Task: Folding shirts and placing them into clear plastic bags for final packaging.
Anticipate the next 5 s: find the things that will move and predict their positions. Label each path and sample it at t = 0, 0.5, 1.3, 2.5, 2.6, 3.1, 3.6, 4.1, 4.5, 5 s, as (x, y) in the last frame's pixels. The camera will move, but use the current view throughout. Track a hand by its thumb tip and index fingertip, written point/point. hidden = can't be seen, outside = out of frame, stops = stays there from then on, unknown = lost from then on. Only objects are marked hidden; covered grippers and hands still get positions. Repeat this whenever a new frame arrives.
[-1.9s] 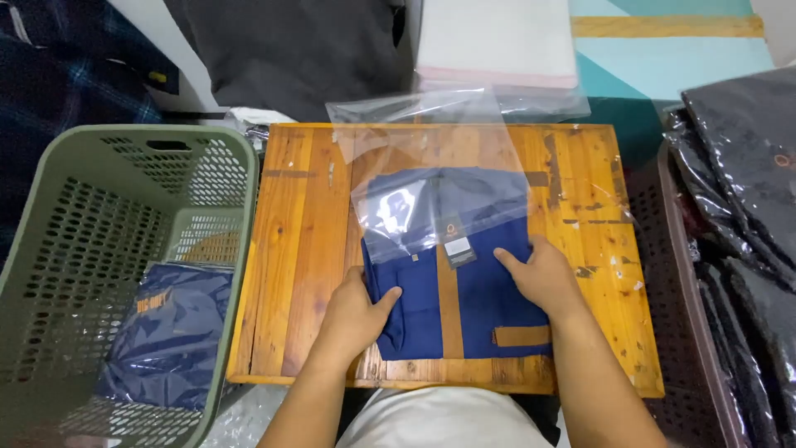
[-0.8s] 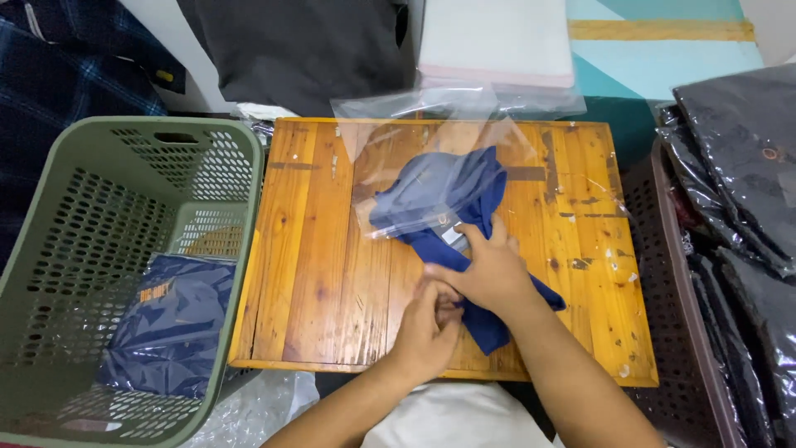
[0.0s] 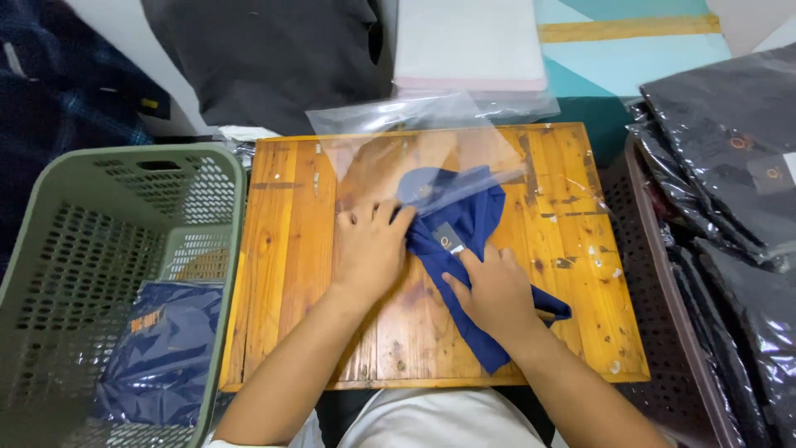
navy shirt with tan trim: (466, 255) (479, 315) (490, 283) (462, 249) (455, 244) (443, 237) (444, 238) (442, 235) (444, 226) (435, 239)
clear plastic bag: (417, 156) (402, 157) (401, 162) (408, 150) (402, 140) (402, 137) (415, 140) (411, 144) (420, 156) (414, 171)
left hand: (399, 241)/(411, 212) (394, 214)/(406, 195) (393, 230)/(414, 197) (434, 219)/(442, 209) (440, 226)/(447, 215) (369, 216)/(363, 199) (383, 189)/(372, 170) (381, 203)/(386, 186) (399, 229)/(411, 199) (349, 196)/(382, 185)
right hand: (450, 280)/(463, 262) (501, 345)/(490, 337) (506, 311)/(498, 294) (463, 249)/(459, 239) (456, 244)/(452, 231) (446, 241)/(446, 231) (445, 235)/(442, 223) (444, 225)/(444, 217) (455, 232)/(471, 260) (433, 242)/(442, 226)

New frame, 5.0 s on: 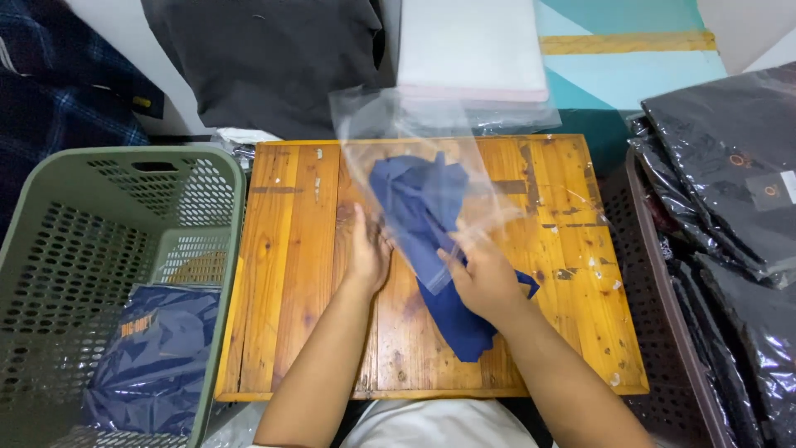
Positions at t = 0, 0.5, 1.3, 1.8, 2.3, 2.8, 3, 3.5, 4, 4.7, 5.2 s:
navy shirt with tan trim: (440, 249) (444, 247) (451, 247) (450, 258) (458, 255) (463, 253) (465, 253) (462, 255) (468, 253) (470, 247) (470, 244)
clear plastic bag: (420, 180) (428, 178) (444, 192) (438, 213) (440, 206) (449, 210) (450, 211) (449, 213) (449, 205) (452, 199) (457, 206)
left hand: (353, 203)/(386, 193) (392, 214)/(408, 205) (408, 229)/(425, 227) (415, 221)/(395, 222) (398, 238)/(398, 224) (399, 223)/(396, 205) (401, 219)/(379, 201) (419, 227)/(381, 207) (411, 224)/(392, 202) (422, 222)/(392, 196) (403, 222)/(394, 205)
right hand: (438, 252)/(446, 235) (446, 252)/(447, 232) (451, 249)/(446, 223) (469, 245)/(484, 223) (452, 256)/(497, 218) (406, 267)/(410, 225) (391, 273)/(396, 234) (448, 243)/(493, 206) (470, 227)/(495, 198) (468, 203)/(506, 175) (483, 305)/(480, 266)

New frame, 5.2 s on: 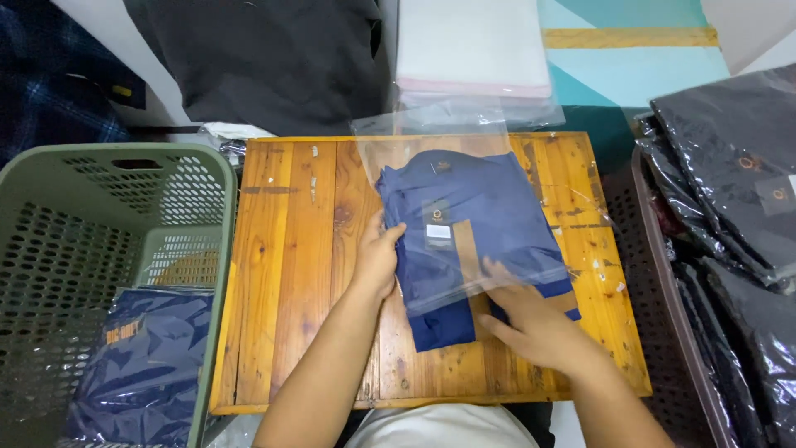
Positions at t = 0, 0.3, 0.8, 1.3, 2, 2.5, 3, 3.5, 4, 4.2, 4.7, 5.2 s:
navy shirt with tan trim: (470, 246) (469, 246) (453, 251) (444, 302) (443, 311) (435, 219) (431, 242) (420, 191) stops
clear plastic bag: (456, 208) (456, 208) (448, 213) (441, 259) (440, 299) (433, 217) (428, 235) (419, 194) stops
left hand: (402, 225)/(392, 207) (408, 223)/(390, 201) (392, 232)/(376, 205) (368, 281)/(358, 257) (378, 346)/(361, 310) (389, 276)/(339, 221) (386, 328)/(366, 266) (378, 254)/(355, 218) (382, 266)/(392, 247) (381, 261)/(387, 259) (391, 268)/(397, 248) (424, 275)/(435, 256)
right hand: (486, 310)/(482, 270) (546, 201)/(558, 200) (519, 189)/(511, 196) (502, 269)/(508, 241) (507, 342)/(523, 294) (497, 267)/(537, 209) (484, 339)/(483, 274) (480, 254)/(499, 225) (472, 264)/(461, 235) (471, 255)/(475, 243) (488, 273)/(487, 271) (422, 274)/(426, 242)

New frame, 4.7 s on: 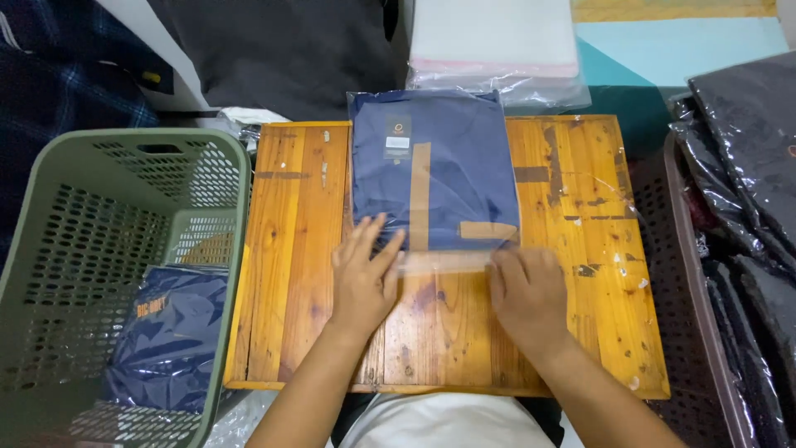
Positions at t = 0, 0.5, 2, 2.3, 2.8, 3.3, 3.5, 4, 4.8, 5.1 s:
left hand: (398, 256)/(405, 235) (430, 264)/(443, 245) (366, 232)/(348, 205) (369, 260)/(351, 210) (371, 276)/(372, 262) (359, 263)/(368, 258) (370, 275)/(368, 260) (374, 267)/(373, 258) (381, 260)/(377, 241) (369, 256)/(372, 242)
right hand: (499, 264)/(497, 262) (432, 262)/(437, 230) (460, 281)/(473, 235) (492, 268)/(504, 269) (386, 273)/(385, 267) (384, 256)/(377, 254) (387, 254)/(377, 260) (379, 264)/(378, 257) (382, 267)/(382, 263) (387, 265)/(375, 269)

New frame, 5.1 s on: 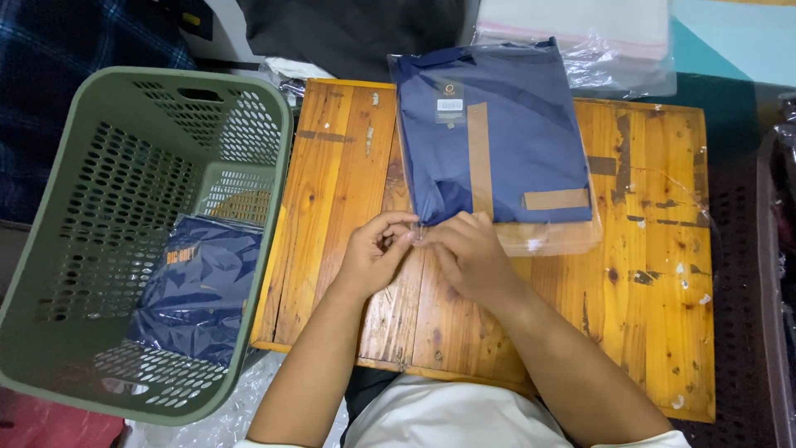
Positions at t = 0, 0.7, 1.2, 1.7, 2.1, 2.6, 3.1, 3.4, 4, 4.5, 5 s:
thin adhesive backing strip: hidden hidden hidden hidden hidden hidden hidden hidden hidden (527, 225) (783, 290)
left hand: (415, 233)/(421, 219) (424, 255)/(426, 208) (423, 243)/(429, 206) (427, 255)/(428, 209) (429, 250)/(429, 207) (426, 246)/(425, 204) (426, 251)/(431, 212) (427, 252)/(429, 210) (427, 254)/(430, 212) (414, 248)/(422, 217) (410, 254)/(424, 217)
right hand: (434, 244)/(421, 247) (426, 237)/(428, 239) (425, 247)/(427, 239) (426, 236)/(438, 236) (435, 234)/(447, 240) (432, 258)/(432, 256) (434, 242)/(434, 243) (436, 247)/(438, 246) (437, 243)/(439, 241) (630, 197)/(630, 207) outside

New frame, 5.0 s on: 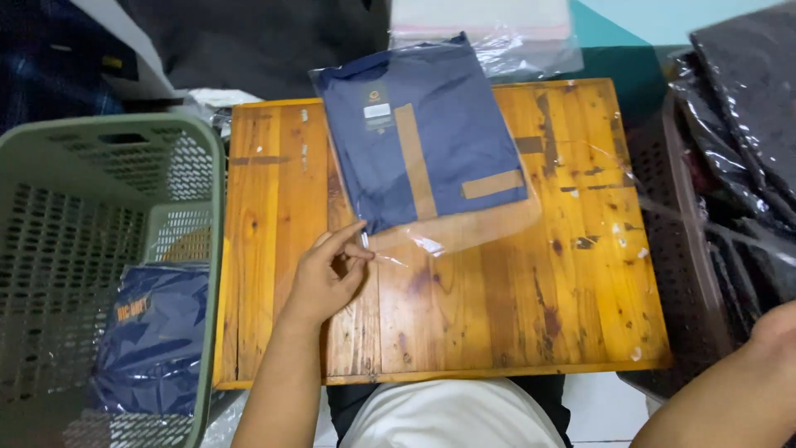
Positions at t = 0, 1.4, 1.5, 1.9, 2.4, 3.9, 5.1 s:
navy shirt with tan trim: (420, 137) (424, 148) (423, 145) (437, 167) (448, 191) (450, 265) (450, 279)
clear plastic bag: (424, 148) (426, 156) (425, 155) (438, 176) (448, 194) (450, 258) (450, 270)
left hand: (359, 261)/(365, 222) (356, 213)/(335, 205) (364, 216)/(333, 192) (335, 230)/(337, 185) (313, 212)/(323, 188) (363, 186)/(346, 165) (413, 183)/(415, 178)
right hand: (786, 282)/(772, 284) (517, 163)/(526, 142) (512, 170)/(516, 142) (525, 197)/(523, 157) (543, 170)/(545, 151) (506, 160)/(519, 143) (447, 166)/(446, 161)

